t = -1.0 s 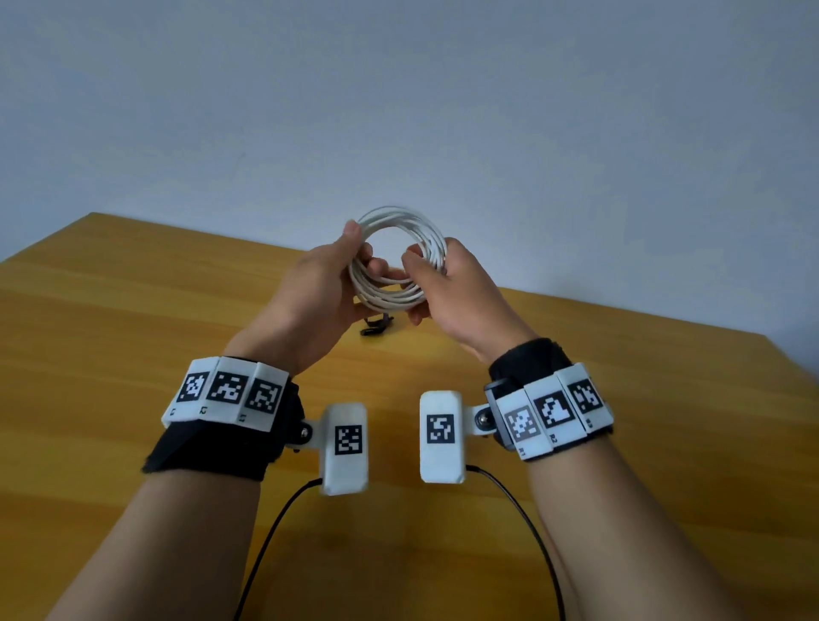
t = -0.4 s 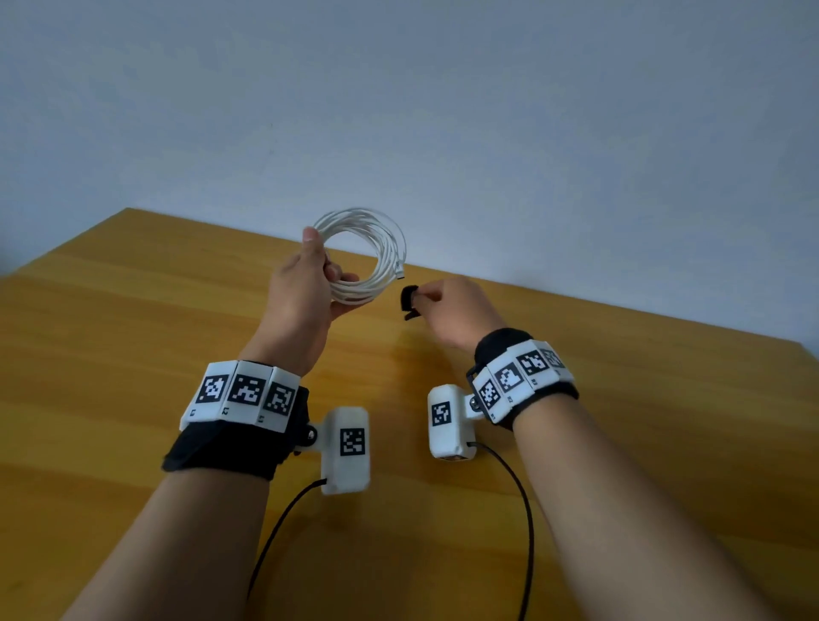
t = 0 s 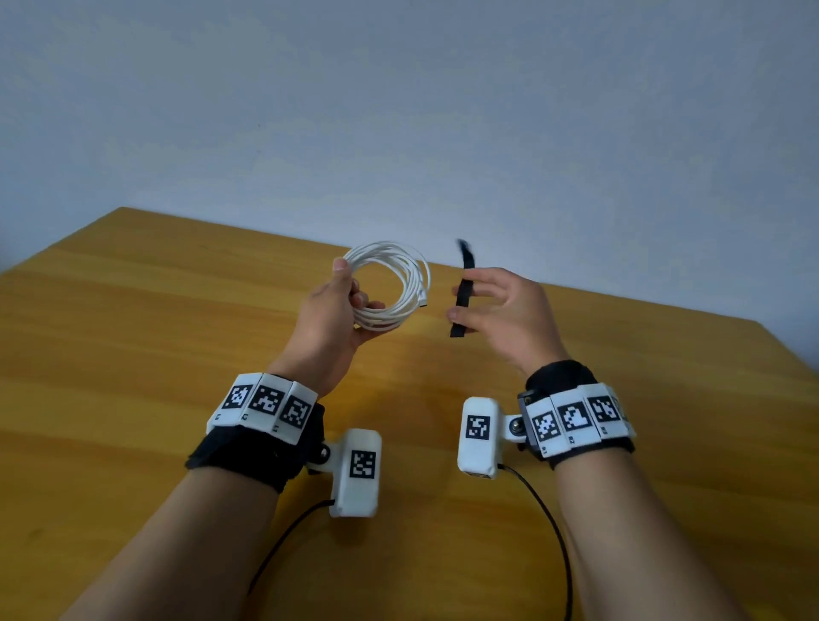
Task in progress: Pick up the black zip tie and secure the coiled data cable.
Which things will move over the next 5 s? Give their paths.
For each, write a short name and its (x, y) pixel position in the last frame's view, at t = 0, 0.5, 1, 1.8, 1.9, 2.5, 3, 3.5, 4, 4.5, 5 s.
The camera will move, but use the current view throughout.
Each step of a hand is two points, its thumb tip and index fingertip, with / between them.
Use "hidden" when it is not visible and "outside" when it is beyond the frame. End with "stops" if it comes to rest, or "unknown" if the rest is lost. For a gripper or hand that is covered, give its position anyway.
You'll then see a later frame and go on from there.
white coiled data cable: (386, 286) (399, 285) (412, 280) (434, 273) (436, 275) (446, 298) (449, 303) (439, 286) (424, 279) (438, 292) (437, 304)
black cable tie strap: (463, 289) (465, 258) (443, 271) (442, 253) (444, 253) (460, 234) (469, 242) (435, 245) (429, 254) (449, 251) (453, 259)
left hand: (340, 262)/(362, 288) (355, 257)/(374, 286) (372, 244)/(389, 287) (403, 234)/(422, 276) (401, 234)/(417, 277) (426, 249)/(425, 296) (429, 252)/(451, 274) (407, 239)/(438, 257) (410, 233)/(427, 261) (433, 248)/(442, 281) (433, 259)/(441, 283)
right hand: (447, 309)/(460, 273) (467, 264)/(467, 255) (441, 264)/(464, 259) (436, 262)/(452, 265) (452, 253)/(466, 257) (464, 243)/(484, 247) (471, 241)/(480, 215) (430, 263)/(426, 241) (433, 264)/(441, 251) (447, 255)/(454, 227) (441, 255)/(460, 260)

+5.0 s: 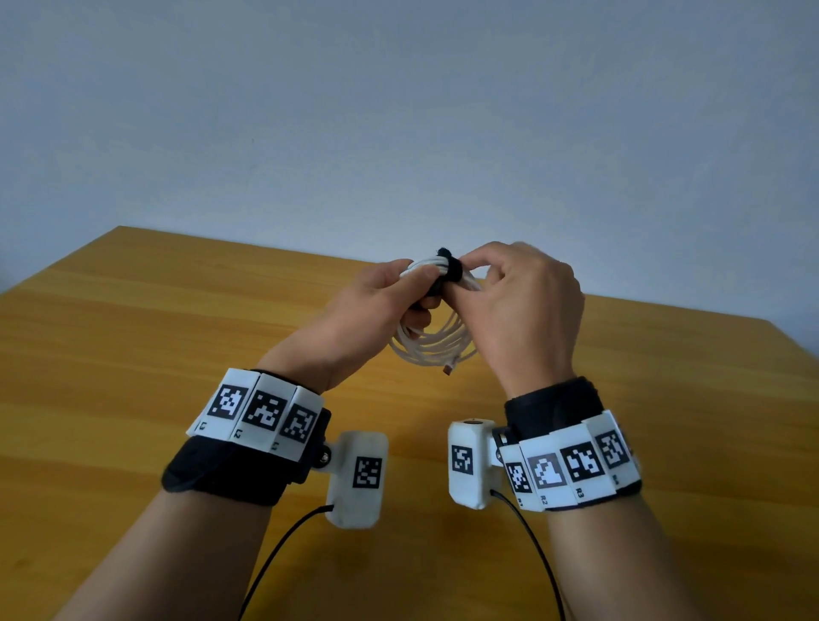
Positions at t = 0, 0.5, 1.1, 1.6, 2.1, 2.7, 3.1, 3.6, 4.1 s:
white coiled data cable: (435, 314) (435, 321) (436, 331) (424, 330) (419, 318) (436, 325) (427, 314) (441, 295) (438, 353)
black cable tie strap: (448, 268) (451, 278) (456, 286) (446, 290) (429, 268) (421, 274) (420, 269) (424, 258) (432, 331)
left hand: (429, 268)/(438, 292) (435, 276)/(451, 291) (437, 286)/(435, 318) (429, 286)/(447, 311) (411, 259)/(420, 268) (438, 277)/(442, 302) (406, 258)/(405, 285) (406, 262)/(411, 277) (419, 328)/(415, 340)
right hand: (437, 264)/(456, 268) (438, 289)/(446, 265) (463, 270)/(463, 256) (447, 266)/(476, 248) (434, 289)/(435, 250) (455, 283)/(442, 270) (438, 285)/(436, 255) (469, 268)/(477, 266) (469, 340)/(460, 346)

